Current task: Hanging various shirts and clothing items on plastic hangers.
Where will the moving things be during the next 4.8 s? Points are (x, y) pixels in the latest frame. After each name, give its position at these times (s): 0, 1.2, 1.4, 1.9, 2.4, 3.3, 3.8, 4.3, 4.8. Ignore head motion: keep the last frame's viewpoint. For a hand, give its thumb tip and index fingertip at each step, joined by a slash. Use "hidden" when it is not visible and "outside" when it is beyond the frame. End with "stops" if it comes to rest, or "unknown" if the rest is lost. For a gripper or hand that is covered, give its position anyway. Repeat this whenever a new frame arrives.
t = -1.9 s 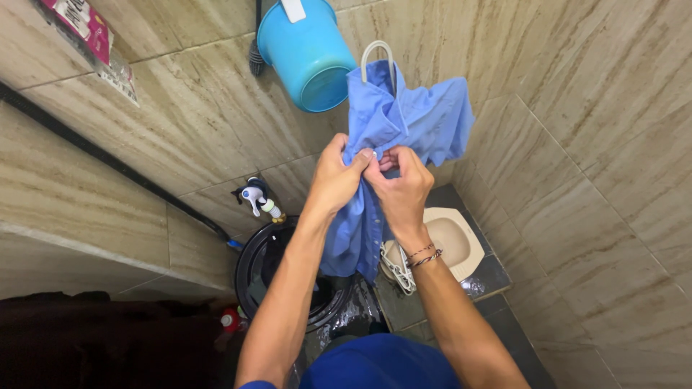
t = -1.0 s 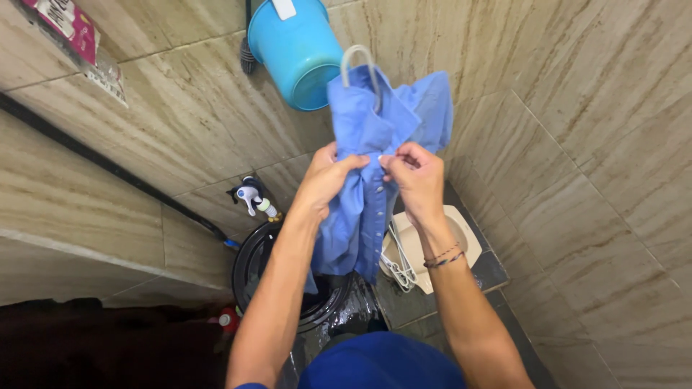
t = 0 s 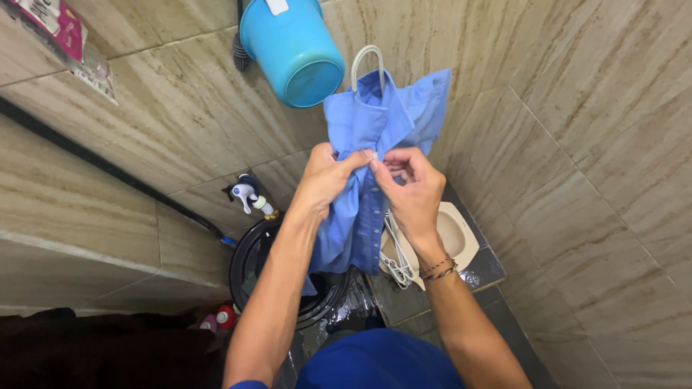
light blue button-up shirt: (368, 157) (374, 156) (374, 155) (375, 155) (370, 155) (361, 175) (390, 150) (383, 131) (371, 110)
white plastic hanger: (381, 76) (389, 87) (391, 89) (392, 91) (390, 87) (384, 66) (444, 21) (423, 6) outside
left hand: (369, 154)/(372, 151) (375, 159)/(382, 163) (378, 159)/(384, 162) (383, 162)/(379, 160) (377, 157)/(365, 138) (338, 138)/(338, 121) (267, 106)/(236, 109) (295, 91)/(260, 107) (248, 92)/(221, 117)
right hand: (374, 163)/(385, 159) (382, 162)/(393, 169) (386, 161)/(399, 167) (393, 158)/(394, 156) (396, 170)/(384, 165) (410, 121)/(422, 110) (470, 61)/(494, 58) (408, 160)/(446, 143) (418, 148)/(430, 127)

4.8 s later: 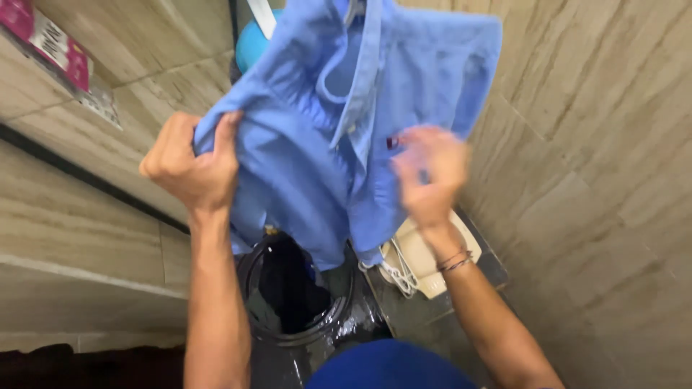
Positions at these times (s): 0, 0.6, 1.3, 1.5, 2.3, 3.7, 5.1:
light blue button-up shirt: (351, 124) (356, 158) (366, 161) (365, 162) (354, 184) outside outside
white plastic hanger: (353, 11) (347, 64) (393, 53) (391, 70) (364, 96) outside hidden
left hand: (234, 114)/(209, 139) (233, 137)/(199, 159) (241, 150)/(211, 134) (205, 142)/(206, 144) (264, 162)/(226, 185) outside unknown
right hand: (398, 157)/(408, 137) (492, 69)/(492, 71) (510, 83)/(509, 97) (507, 89)/(506, 99) (437, 141)/(450, 119) outside outside

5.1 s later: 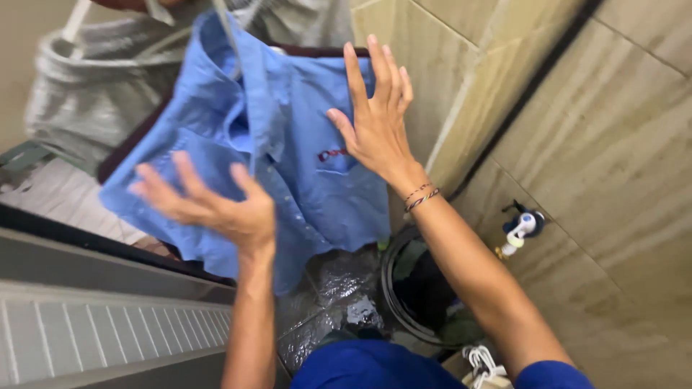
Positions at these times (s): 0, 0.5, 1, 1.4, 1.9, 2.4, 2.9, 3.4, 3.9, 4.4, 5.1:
black garment with white label: (424, 292) (424, 292) (424, 292) (441, 312) (462, 319) (520, 345) (548, 376) outside (551, 378) (533, 388) (550, 313)
left hand: (224, 161)/(168, 157) (453, 264)/(443, 234) (455, 328)/(430, 302) (474, 350)/(454, 317) (519, 349)/(511, 336) (602, 362)/(599, 350) (560, 359)/outside outside (618, 366)/outside (642, 387)/outside outside/(595, 383)
right hand: (330, 111)/(348, 50) (467, 277)/(491, 243) (507, 382)/(522, 364) (490, 374)/(493, 363) (549, 379)/(508, 371) outside/(579, 362) outside outside outside outside outside

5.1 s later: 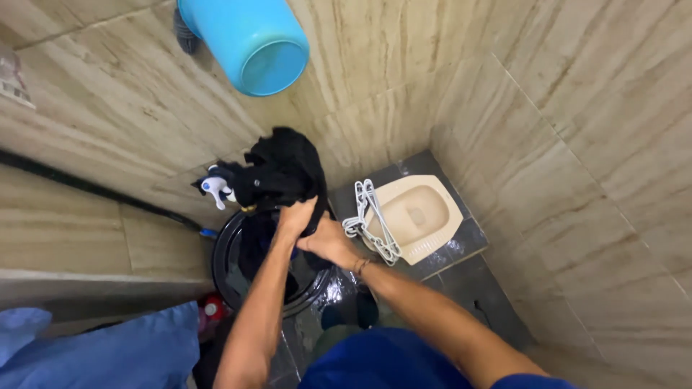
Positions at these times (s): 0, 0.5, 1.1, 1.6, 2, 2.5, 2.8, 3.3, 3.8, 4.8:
black garment with white label: (287, 178) (304, 202) (326, 201) (318, 187) (297, 190) (297, 194) (296, 197) (331, 212) (337, 212) (342, 210)
left hand: (316, 194)/(310, 190) (268, 205)/(288, 207) (309, 180)/(329, 185) (338, 195)/(330, 191) (327, 191)/(322, 195) (327, 195)/(319, 207) (327, 195)/(319, 207) (337, 208)/(334, 213) (348, 210)/(337, 216) (336, 216)/(334, 197)
right hand: (299, 244)/(307, 228) (312, 205)/(292, 210) (361, 214)/(323, 226) (322, 246)/(324, 238) (319, 230)/(328, 219) (321, 232)/(335, 220) (321, 234)/(337, 221) (322, 221)/(333, 208) (365, 208)/(349, 220) (321, 257)/(336, 265)

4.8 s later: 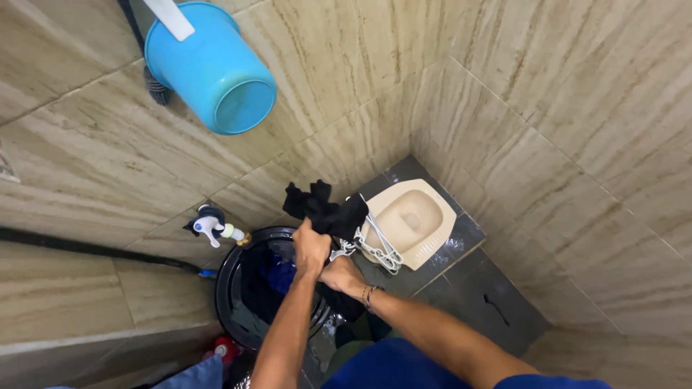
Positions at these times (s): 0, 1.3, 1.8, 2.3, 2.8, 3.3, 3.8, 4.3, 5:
black garment with white label: (328, 225) (338, 262) (331, 238) (333, 241) (334, 258) (357, 279) (347, 279) (344, 280) (336, 242)
left hand: (322, 232)/(317, 214) (310, 198)/(330, 200) (335, 213)/(328, 208) (334, 220)/(324, 221) (291, 187)/(319, 208) (341, 181)/(344, 215) (320, 196)/(324, 211) (313, 198)/(317, 210) (298, 188)/(311, 193)
right hand: (315, 275)/(331, 281) (330, 233)/(313, 243) (316, 264)/(323, 256) (315, 261)/(329, 257) (325, 251)/(319, 239) (335, 256)/(334, 240) (314, 241)/(328, 244) (313, 242)/(324, 247) (319, 245)/(321, 219)

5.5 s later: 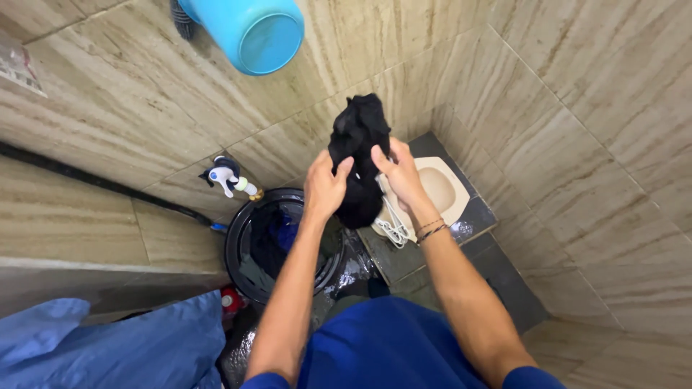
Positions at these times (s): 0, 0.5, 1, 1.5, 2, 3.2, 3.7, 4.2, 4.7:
black garment with white label: (359, 157) (348, 129) (372, 94) (386, 135) (361, 134) (403, 149) (394, 148) (389, 141) (396, 156)
left hand: (352, 159)/(346, 151) (332, 117)/(334, 108) (343, 32)/(347, 11) (320, 166)/(354, 180) (308, 80)/(328, 83) (395, 110)/(348, 125) (370, 37)/(391, 41) (332, 41)/(349, 48) (382, 78)/(364, 72)
right hand: (374, 150)/(372, 142) (363, 147)/(390, 112) (363, 106)/(363, 89) (456, 54)/(422, 45) (389, 135)/(373, 159) (417, 51)/(412, 48) (424, 117)/(410, 70) (413, 94)/(417, 92) (420, 74)/(423, 66)

